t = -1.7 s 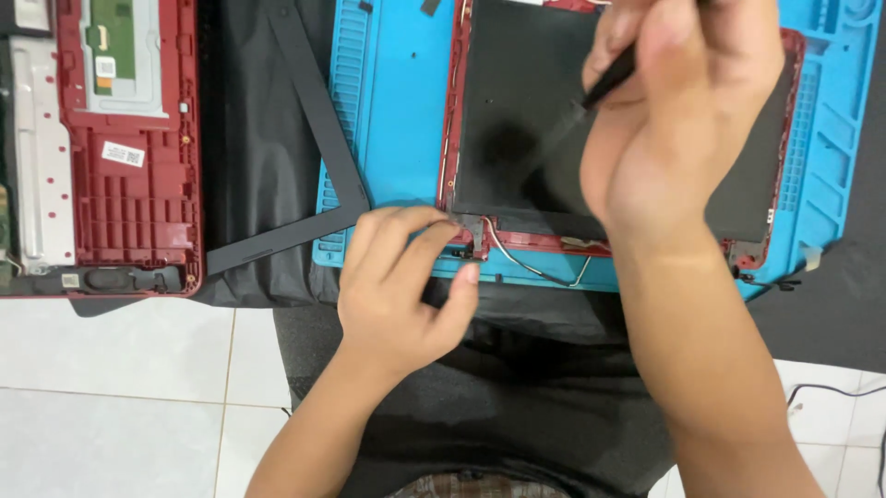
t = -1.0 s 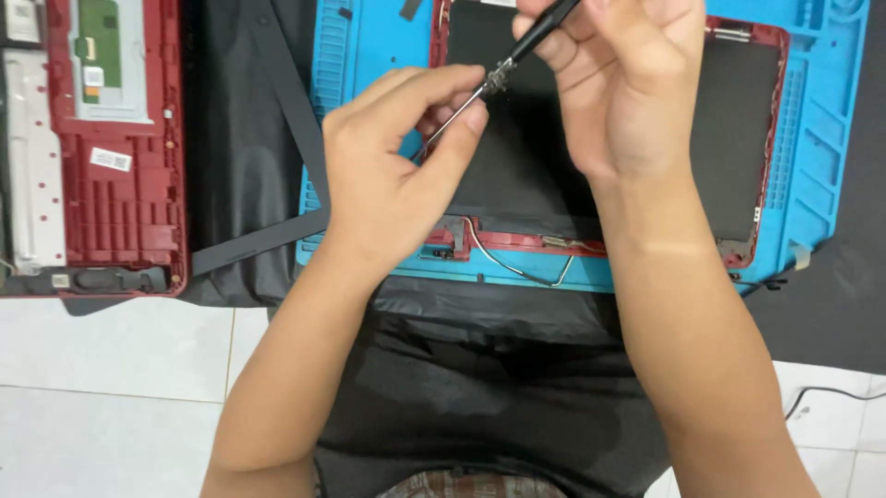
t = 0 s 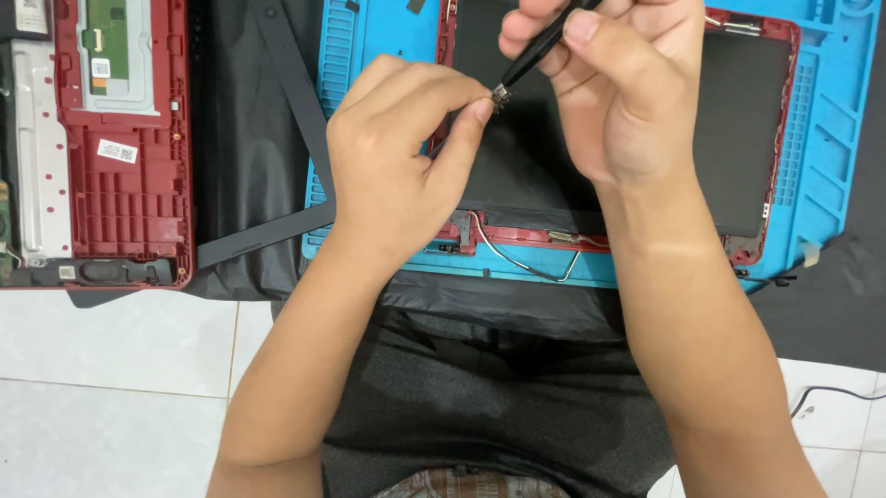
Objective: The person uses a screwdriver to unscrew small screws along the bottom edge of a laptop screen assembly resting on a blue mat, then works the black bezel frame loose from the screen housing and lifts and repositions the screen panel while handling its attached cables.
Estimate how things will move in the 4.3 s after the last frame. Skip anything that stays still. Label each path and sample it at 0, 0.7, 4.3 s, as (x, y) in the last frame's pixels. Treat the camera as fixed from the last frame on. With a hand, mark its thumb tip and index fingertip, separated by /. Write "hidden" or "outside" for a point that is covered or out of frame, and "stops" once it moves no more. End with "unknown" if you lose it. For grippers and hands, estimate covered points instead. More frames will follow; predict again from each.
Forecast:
left hand: (480, 101)/(480, 95) (472, 116)/(469, 115) (432, 68)/(391, 27)

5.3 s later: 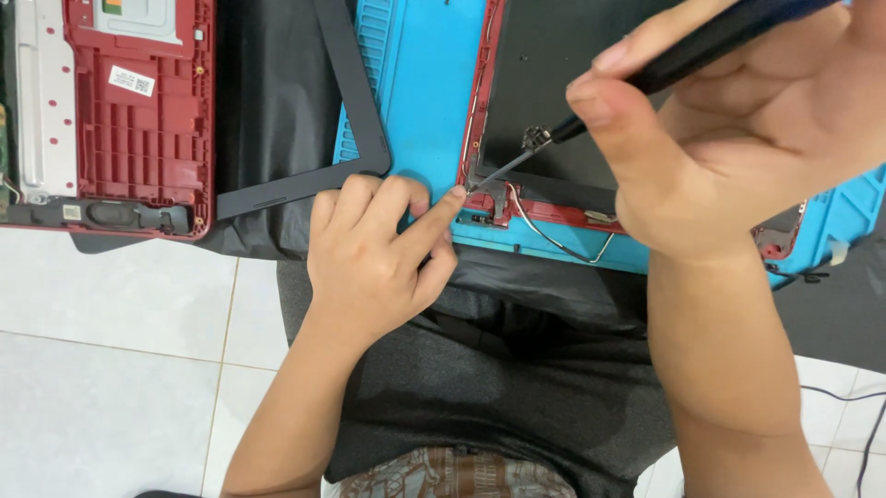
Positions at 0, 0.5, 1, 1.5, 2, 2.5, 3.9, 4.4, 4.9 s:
black and blue screwdriver: (640, 80) (609, 103) (639, 101) (610, 166) (615, 145) (628, 169) (526, 171) (575, 166) (613, 139)
right hand: (607, 84)/outside (624, 99)/outside (599, 118)/outside (616, 196)/(740, 96) (587, 185)/(647, 68) (588, 203)/(781, 49) (537, 185)/(635, 82) (550, 173)/(626, 82) (613, 154)/(706, 66)

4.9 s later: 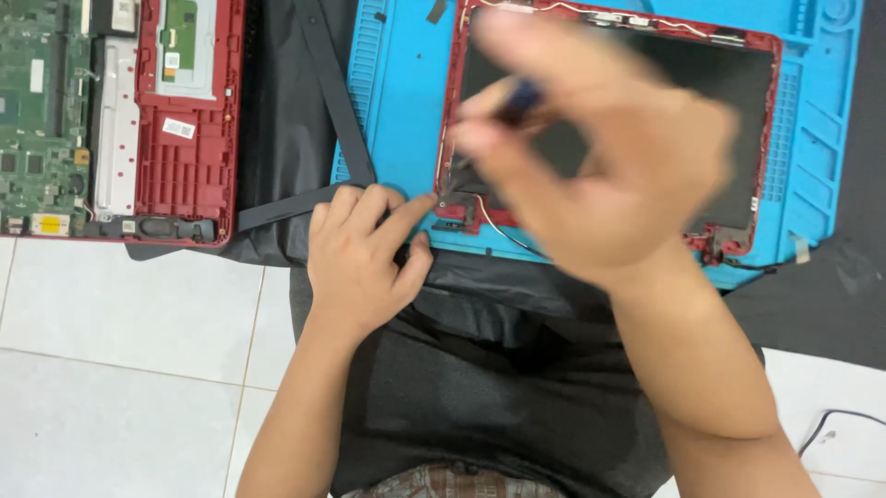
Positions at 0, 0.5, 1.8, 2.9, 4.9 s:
black and blue screwdriver: (501, 118) hidden (804, 219) stops
black Acer screen bezel: (339, 104) (339, 104) (339, 104) (293, 236) (557, 215)
red laptop base with motherboard: (113, 118) (113, 118) (113, 118) outside (253, 182)
left hand: (422, 236)/(434, 200) (432, 260)/(442, 220) (138, 300)/(117, 234) outside (435, 128)/(454, 86)

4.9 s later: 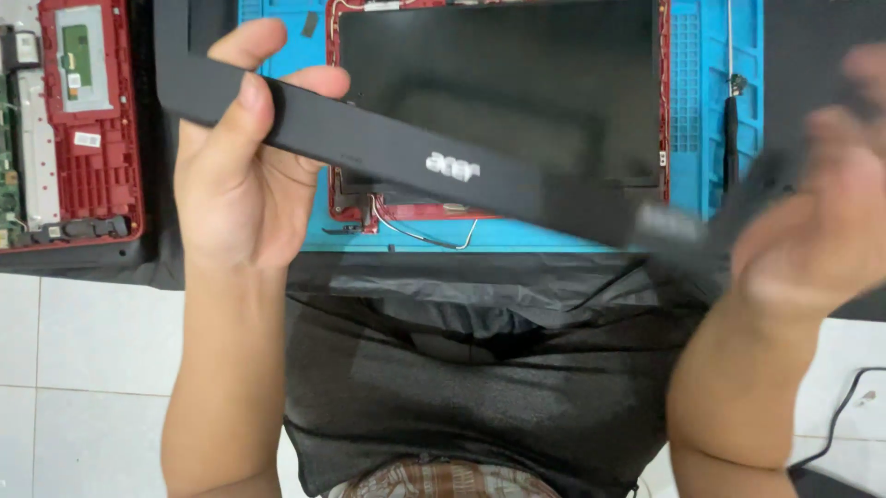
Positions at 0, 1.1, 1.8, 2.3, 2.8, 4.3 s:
black Acer screen bezel: (450, 166) (527, 174) (573, 153) (538, 167) stops
white and black antenna cable: (426, 241) (426, 241) (439, 247) (466, 241) (451, 259) (490, 272)
left hand: (263, 94)/(291, 55) (396, 249)/(407, 221) (395, 230)/(396, 218) (444, 245)/(442, 232) (430, 254)/(426, 247) (499, 288)/(493, 218)

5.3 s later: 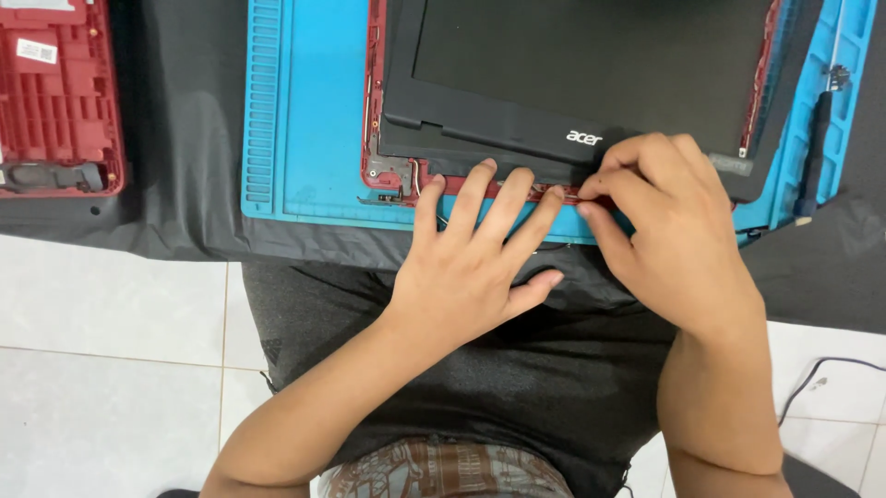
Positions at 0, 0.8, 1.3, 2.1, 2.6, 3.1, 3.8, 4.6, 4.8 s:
white and black antenna cable: (543, 249) (541, 251) (537, 253) (553, 253) (518, 262) (478, 275) (469, 278) (432, 214) (429, 203)
left hand: (555, 275)/(552, 191) (557, 277)/(551, 193) (550, 276)/(538, 189) (560, 274)/(537, 183) (487, 273)/(495, 249) (444, 281)/(453, 263) (446, 276)/(459, 257) (445, 279)/(425, 226) (445, 281)/(433, 226)
right hand: (582, 207)/(589, 194) (581, 203)/(579, 187) (581, 234)/(584, 191) (584, 238)/(571, 198) (573, 254)/(572, 242) (540, 291)/(548, 278) (431, 219)/(434, 206) (447, 218)/(435, 197) (455, 206)/(439, 190)

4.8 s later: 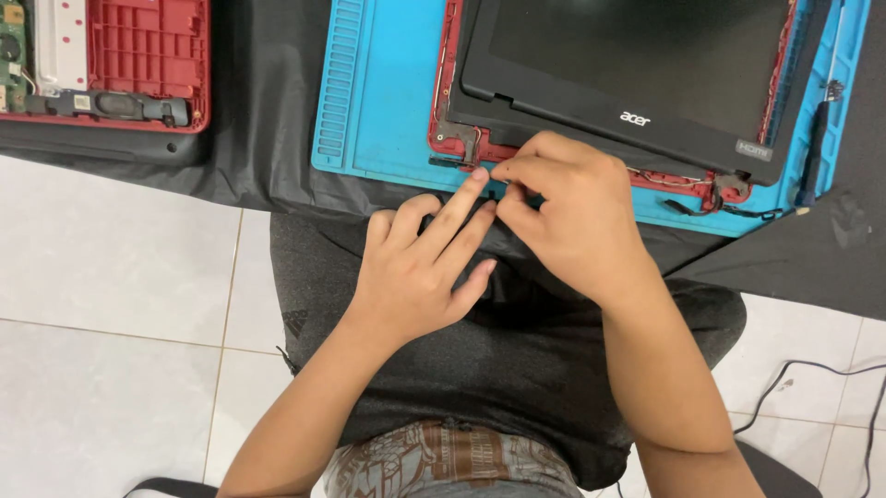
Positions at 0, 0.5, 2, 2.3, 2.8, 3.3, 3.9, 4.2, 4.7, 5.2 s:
white and black antenna cable: (494, 180) (521, 193) (536, 192) (539, 202) stops
short black display cable: (689, 210) (689, 210) (668, 221) (687, 208) (688, 208) (689, 207) (685, 217) (687, 210) (683, 213) (674, 202)
left hand: (489, 261)/(486, 205) (494, 263)/(502, 206) (539, 265)/(526, 196) (608, 281)/(615, 216) (673, 255)/(703, 210) (675, 261)/(689, 210) (667, 221)/(674, 209) (675, 221)/(661, 224) (674, 243)/(685, 213) (564, 144)/(543, 52)
right hand: (510, 187)/(498, 170) (546, 224)/(545, 201) (674, 223)/(691, 224) (710, 232)/(717, 224) (725, 225)/(719, 196) (714, 238)/(721, 202) (712, 243)/(719, 209) (709, 240)/(718, 208) (713, 249)/(721, 214) (763, 152)/(828, 112)

